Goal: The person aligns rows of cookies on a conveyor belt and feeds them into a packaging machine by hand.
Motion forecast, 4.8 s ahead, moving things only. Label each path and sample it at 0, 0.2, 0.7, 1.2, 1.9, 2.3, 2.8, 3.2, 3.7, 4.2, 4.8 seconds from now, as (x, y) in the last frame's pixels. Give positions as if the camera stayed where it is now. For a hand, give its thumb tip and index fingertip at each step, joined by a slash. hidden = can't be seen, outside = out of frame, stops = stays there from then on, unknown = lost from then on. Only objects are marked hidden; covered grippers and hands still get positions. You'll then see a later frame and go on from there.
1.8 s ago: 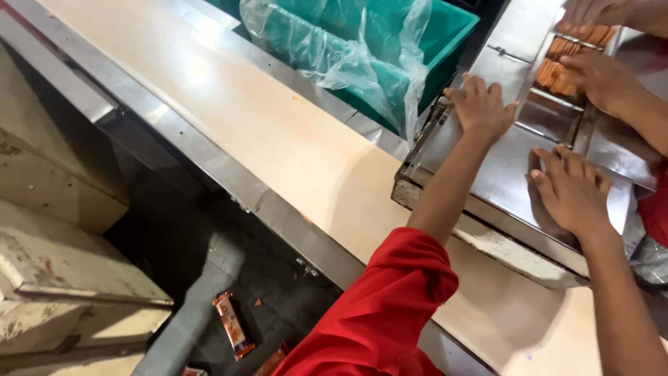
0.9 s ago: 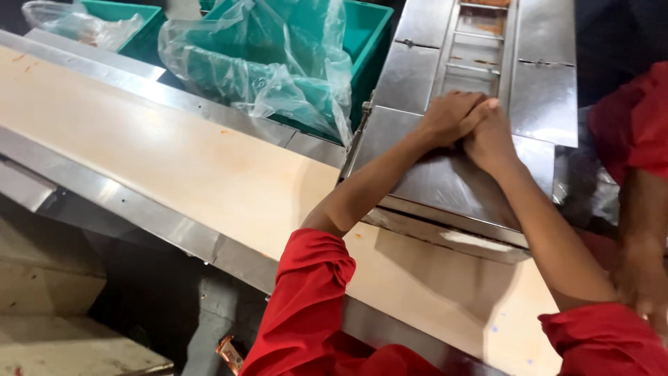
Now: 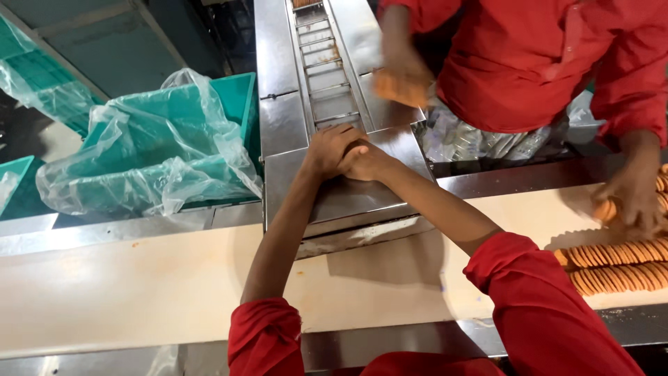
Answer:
left hand: (367, 149)/(363, 140) (365, 146)/(361, 141) (367, 148)/(361, 141) (365, 143)/(362, 138) (362, 140)/(359, 138) stops

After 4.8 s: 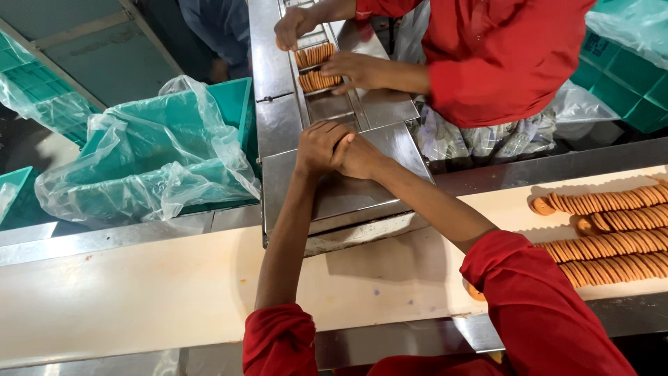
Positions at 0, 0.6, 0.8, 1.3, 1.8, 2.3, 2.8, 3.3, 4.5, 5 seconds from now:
left hand: (352, 135)/(348, 133) (351, 136)/(348, 134) (351, 135)/(346, 135) (350, 136)/(346, 135) (351, 135)/(345, 135) (352, 136)/(346, 136) (351, 135)/(346, 134) (351, 135)/(344, 135) (335, 129)/(334, 125) (333, 145)/(329, 148)
right hand: (334, 158)/(331, 154) (333, 157)/(329, 150) (333, 158)/(329, 152) (333, 158)/(328, 152) (333, 158)/(330, 153) (333, 158)/(329, 153) (334, 159)/(331, 154) (334, 159)/(330, 153) (350, 166)/(346, 157) (382, 318)/(363, 289)

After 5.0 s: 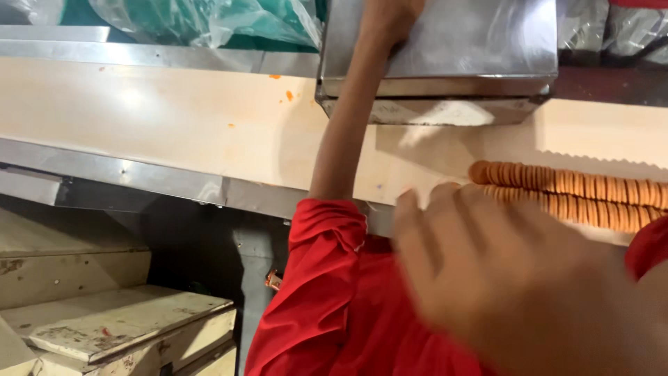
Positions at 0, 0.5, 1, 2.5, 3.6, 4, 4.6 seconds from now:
stack of orange cookies: hidden (473, 199) (462, 185) (423, 192) outside outside outside
stack of orange cookies: hidden (530, 196) (530, 196) (497, 210) outside outside hidden
right hand: (448, 220)/(435, 181) (343, 194)/(337, 178) (534, 181)/(522, 162) (471, 224)/(480, 198) outside outside (455, 10)/outside

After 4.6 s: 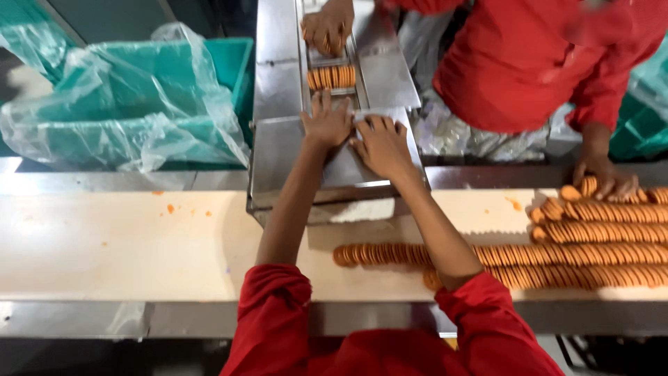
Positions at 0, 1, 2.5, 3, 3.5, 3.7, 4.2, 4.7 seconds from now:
stack of orange cookies: (361, 255) (388, 245) (298, 137) (302, 109) (333, 90) (331, 69) hidden hidden
stack of orange cookies: (409, 255) (441, 243) (373, 121) (341, 92) (330, 50) (330, 50) hidden hidden
stack of orange cookies: hidden hidden (408, 276) (408, 276) (408, 276) (408, 276) (408, 276) (424, 258)
left hand: (352, 114)/(344, 96) (381, 262)/(367, 229) (328, 149)/(321, 121) (331, 119)/(323, 99) (352, 110)/(348, 85) (352, 116)/(347, 96) (338, 261)/(341, 240) (387, 287)/(384, 252)
right hand: (353, 143)/(356, 123) (451, 256)/(437, 230) (346, 143)/(339, 120) (338, 107)/(342, 84) (359, 112)/(365, 98) (360, 119)/(364, 104) (358, 292)/(353, 258) (419, 285)/(415, 257)

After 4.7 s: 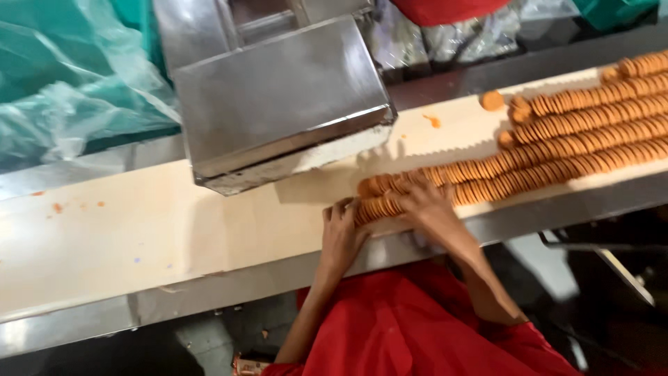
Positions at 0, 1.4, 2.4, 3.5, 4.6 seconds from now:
stack of orange cookies: (380, 207) (407, 242) (278, 43) outside hidden
stack of orange cookies: (384, 185) (321, 188) (270, 229) (280, 4) outside
left hand: (365, 230)/(356, 197) (363, 199)/(349, 180) (311, 229)/(306, 215) (303, 27)/(289, 9) (399, 222)/(386, 196)
right hand: (397, 222)/(388, 195) (389, 254)/(379, 237) (257, 56)/(255, 49) (303, 81)/(304, 56) (509, 203)/(510, 171)

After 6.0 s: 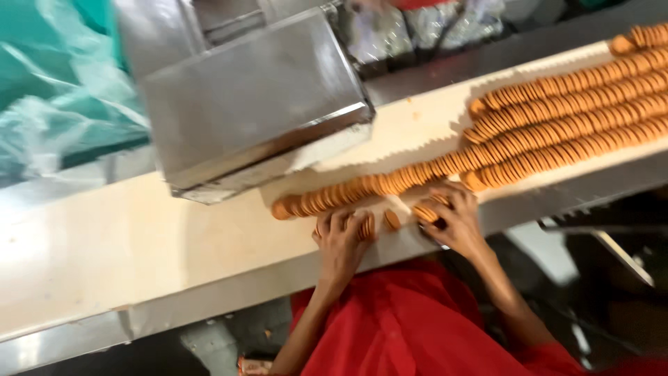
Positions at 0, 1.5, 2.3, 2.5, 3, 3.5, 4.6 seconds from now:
stack of orange cookies: (344, 227) (224, 38) hidden hidden hidden hidden hidden
stack of orange cookies: (438, 206) outside hidden hidden hidden hidden hidden
stack of orange cookies: (303, 205) (303, 205) (312, 198) (301, 203) (272, 223) (190, 96) outside
stack of orange cookies: (360, 189) (360, 189) (364, 190) (346, 195) (348, 205) (264, 25) outside
left hand: (374, 238)/(367, 212) (255, 56)/(226, 28) (296, 230)/(282, 200) (304, 225)/(292, 198) (287, 237)/(269, 214) (221, 102)/(196, 75) (282, 130)/(269, 98)
right hand: (422, 224)/(421, 203) (271, 72)/(277, 51) (370, 211)/(356, 183) (343, 222)/(328, 186) (329, 231)/(316, 209) (241, 61)/(235, 32) (282, 89)/(276, 53)

